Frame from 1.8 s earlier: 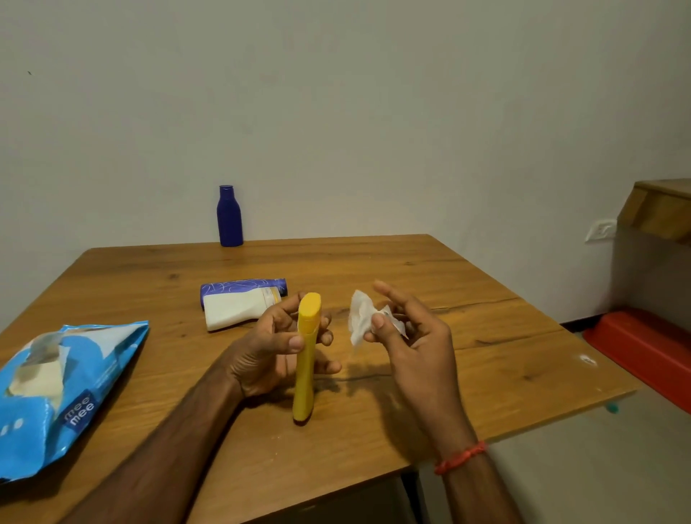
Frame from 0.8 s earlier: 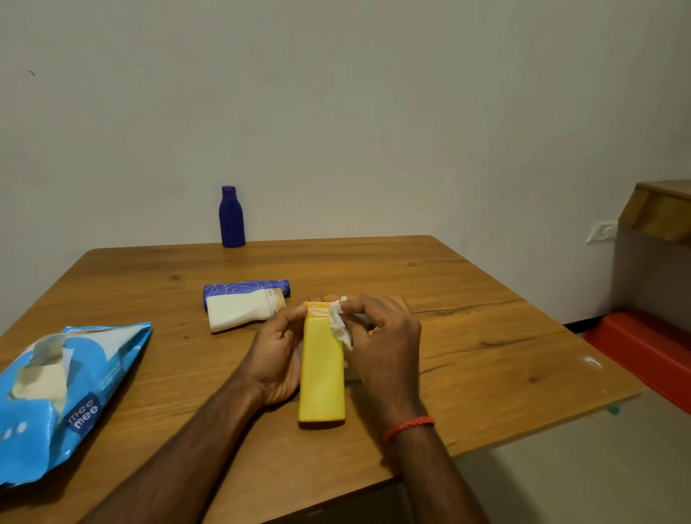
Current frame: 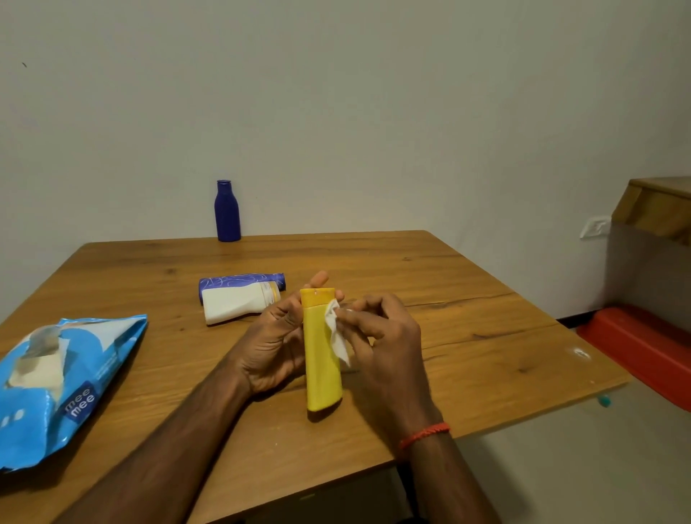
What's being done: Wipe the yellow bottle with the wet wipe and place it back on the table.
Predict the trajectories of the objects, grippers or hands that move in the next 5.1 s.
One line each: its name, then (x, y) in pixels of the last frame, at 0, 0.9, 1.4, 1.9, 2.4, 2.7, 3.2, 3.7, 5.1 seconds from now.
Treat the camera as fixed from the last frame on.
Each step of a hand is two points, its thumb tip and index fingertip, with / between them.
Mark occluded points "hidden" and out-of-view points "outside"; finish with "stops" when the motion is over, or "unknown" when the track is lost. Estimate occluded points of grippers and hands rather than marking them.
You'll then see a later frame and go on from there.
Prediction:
yellow lotion bottle: (321, 350) (297, 361) (293, 343) (291, 360) (287, 347) (292, 356) (295, 349) (282, 353) (292, 282)
white wet wipe: (337, 331) (327, 318) (276, 393) (303, 317) (278, 380) (306, 316) (302, 386) (295, 363) (330, 297)
left hand: (313, 309)/(333, 285) (301, 294)/(316, 295) (290, 299)/(317, 296) (295, 293)/(314, 295) (291, 287)/(307, 295) (298, 289)/(310, 285) (290, 281)/(311, 281) (273, 276)/(297, 296) (281, 269)/(281, 257)
right hand: (341, 321)/(335, 308) (319, 317)/(324, 293) (282, 400)/(268, 380) (303, 307)/(301, 288) (289, 382)/(273, 368) (308, 309)/(305, 294) (312, 380)/(294, 371) (302, 360)/(298, 350) (295, 268)/(304, 269)

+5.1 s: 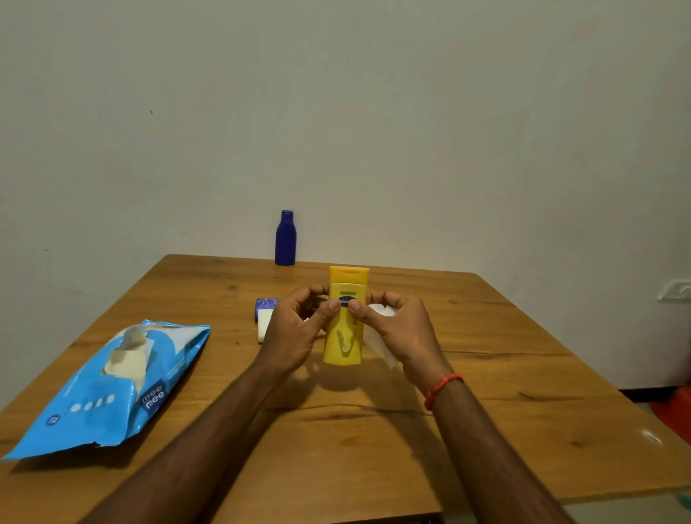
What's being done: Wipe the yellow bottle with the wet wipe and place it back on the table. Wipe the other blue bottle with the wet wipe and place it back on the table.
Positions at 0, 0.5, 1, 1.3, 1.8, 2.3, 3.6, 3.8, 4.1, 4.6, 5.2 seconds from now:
yellow lotion bottle: (345, 316) (332, 266) (320, 252) (317, 248) (312, 244) stops
white wet wipe: (378, 334) (360, 295) (342, 281) (336, 275) (328, 272) (327, 269) (344, 305) (344, 314) (346, 282) (355, 287) (347, 295)
blue plastic bottle: (267, 306) (267, 306) (267, 306) (267, 306) (267, 306) (267, 306) (267, 306) (267, 306) (267, 306) (267, 306) (307, 310)
white plastic bottle: (265, 325) (265, 325) (265, 325) (265, 325) (265, 325) (265, 325) (265, 325) (265, 325) (265, 325) (265, 325) (305, 338)
left hand: (336, 301)/(336, 290) (323, 255)/(318, 246) (313, 251)/(304, 249) (312, 250)/(305, 248) (311, 267)/(302, 254) (312, 262)/(302, 255) (323, 274)/(323, 271) (307, 291)/(306, 288) (297, 280)/(293, 273) (299, 298)/(293, 281) (299, 326)/(288, 309)
right hand: (349, 303)/(356, 304) (335, 270)/(343, 265) (322, 255)/(331, 252) (319, 250)/(326, 248) (316, 248)/(322, 243) (312, 248)/(319, 244) (324, 285)/(325, 276) (345, 309)/(338, 283) (350, 283)/(355, 265) (365, 275)/(368, 271) (355, 283)/(359, 277)

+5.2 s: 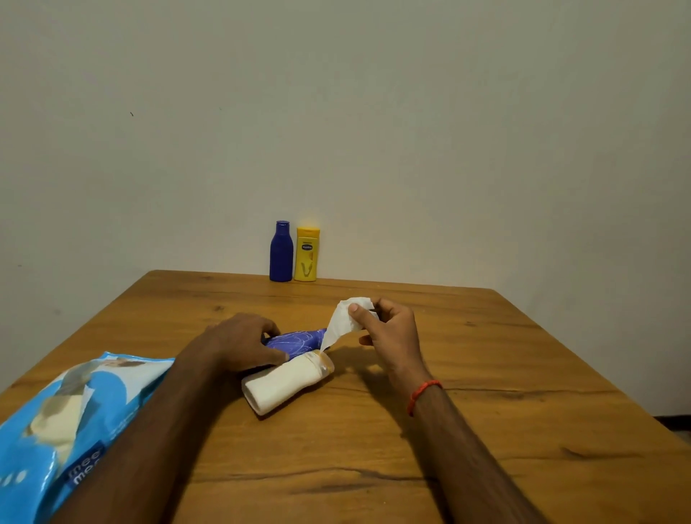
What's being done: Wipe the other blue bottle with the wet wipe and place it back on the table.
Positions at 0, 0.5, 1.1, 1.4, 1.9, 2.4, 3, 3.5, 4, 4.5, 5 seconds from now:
white wet wipe: (344, 319) (353, 304) (357, 296) (325, 300) (329, 293) (317, 302) (356, 267) (366, 313) (332, 357) (336, 375) (343, 398)
blue plastic bottle: (290, 345) (296, 308) (321, 316) (307, 314) (326, 316) (317, 312) (336, 324) (335, 319) (330, 317) (330, 314) (339, 315)
white plastic bottle: (287, 381) (296, 393) stops
left hand: (288, 355)/(277, 333) (294, 334)/(285, 310) (310, 302)/(330, 297) (299, 302)/(316, 295) (317, 301)/(336, 298) (306, 297)/(327, 291) (325, 304)/(348, 295) (324, 302)/(357, 306) (317, 308)/(341, 306) (319, 303)/(353, 307) (326, 304)/(360, 305)
right hand: (354, 305)/(359, 297) (369, 286)/(367, 285) (354, 286)/(358, 272) (321, 307)/(320, 291) (329, 299)/(335, 284) (315, 304)/(315, 283) (361, 263)/(366, 251) (369, 295)/(368, 285) (341, 371)/(334, 356) (338, 359)/(334, 342) (341, 398)/(329, 382)

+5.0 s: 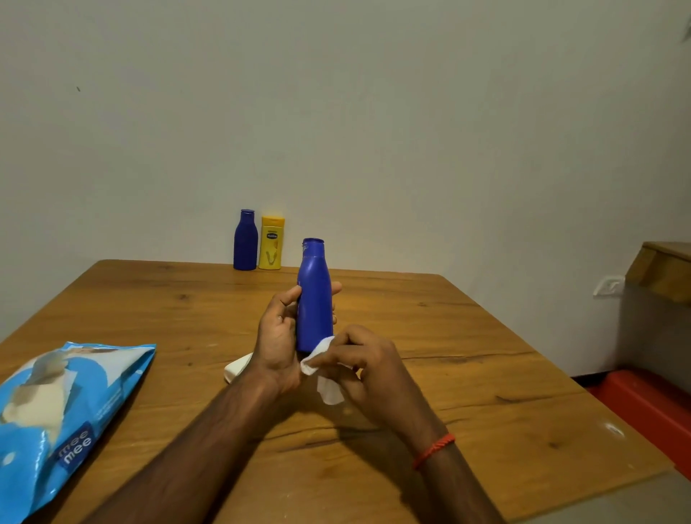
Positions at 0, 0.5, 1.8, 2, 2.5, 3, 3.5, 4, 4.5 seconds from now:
white wet wipe: (323, 367) (333, 328) (324, 341) (333, 312) (324, 317) (354, 291) (361, 288) (364, 311) (364, 294)
blue plastic bottle: (314, 297) (313, 299) (343, 317) (341, 325) (339, 309) (340, 331) (346, 341) (344, 339) (339, 327)
left hand: (305, 287)/(332, 288) (337, 306)/(331, 292) (293, 297)/(348, 299) (297, 296)/(352, 299) (300, 303)/(352, 313) (300, 299)/(351, 302) (314, 302)/(370, 331) (358, 339)/(353, 309) (357, 345)/(359, 309)
right hand: (321, 368)/(310, 354) (337, 338)/(349, 312) (320, 368)/(327, 338) (337, 330)/(345, 313) (324, 351)/(327, 324) (348, 312)/(354, 297) (361, 283)/(364, 290) (354, 299)/(361, 315) (369, 315)/(369, 304)

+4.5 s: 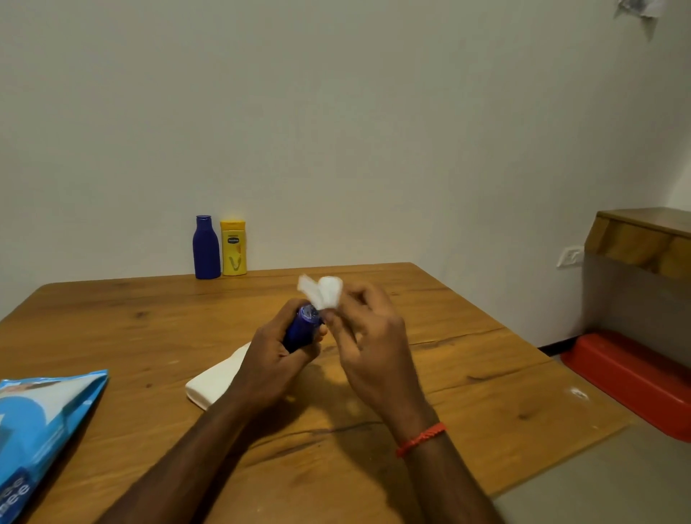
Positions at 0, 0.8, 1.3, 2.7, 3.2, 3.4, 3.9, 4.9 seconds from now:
white wet wipe: (322, 291) (302, 318) (373, 317) (354, 317) (310, 312) (300, 315) (302, 404) (320, 393)
blue plastic bottle: (302, 327) (298, 344) (301, 321) (324, 365) (317, 381) (311, 381) (294, 357) (304, 346)
left hand: (322, 343)/(321, 306) (322, 345)/(325, 323) (320, 330)/(319, 309) (330, 322)/(327, 306) (286, 305)/(329, 317) (285, 301)/(334, 318) (274, 291)/(295, 302) (290, 303)/(294, 303)
right hand: (328, 312)/(328, 301) (319, 344)/(311, 311) (367, 317)/(377, 305) (355, 306)/(356, 300) (321, 330)/(315, 305) (318, 336)/(301, 304) (312, 420)/(300, 398) (331, 414)/(318, 389)

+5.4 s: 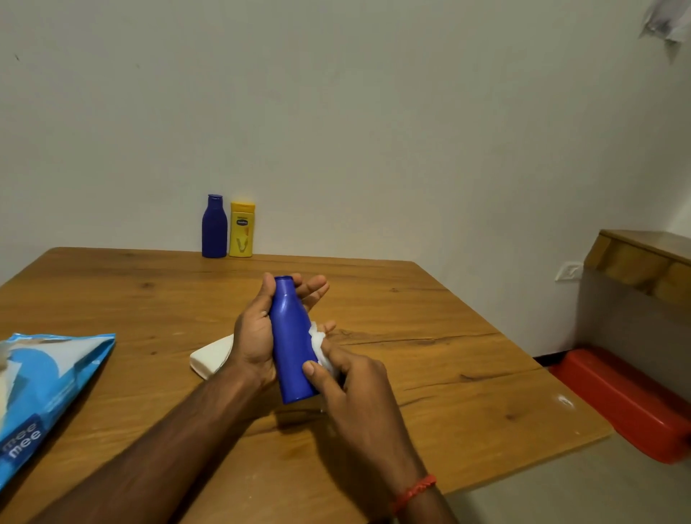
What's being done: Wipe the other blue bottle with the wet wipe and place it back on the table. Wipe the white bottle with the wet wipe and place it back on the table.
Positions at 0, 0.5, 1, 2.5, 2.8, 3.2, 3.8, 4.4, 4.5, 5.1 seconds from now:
white wet wipe: (321, 347) (359, 376) (329, 346) (295, 248) (283, 243) (289, 240) (283, 242) (289, 246) (294, 247) (322, 287)
blue plastic bottle: (293, 341) (290, 338) (285, 335) (276, 244) (266, 237) (273, 231) (267, 228) stops
white plastic bottle: (216, 355) (216, 355) (216, 355) (216, 355) (216, 355) (216, 355) (216, 355) (216, 355) (216, 355) (238, 356)
left hand: (274, 276)/(306, 283) (262, 269)/(300, 279) (261, 263)/(303, 275) (268, 246)/(261, 240) (260, 243)/(252, 234) (273, 251)/(262, 239) (271, 252)/(269, 251) (268, 255)/(264, 254) (270, 254)/(266, 252) (278, 336)/(268, 318)
right hand: (306, 357)/(308, 333) (348, 338)/(348, 372) (291, 340)/(288, 327) (279, 250)/(285, 240) (270, 244)/(276, 236) (280, 242)/(284, 229) (266, 245)/(279, 235) (275, 251)/(284, 235) (278, 252)/(287, 236) (296, 289)/(299, 272)

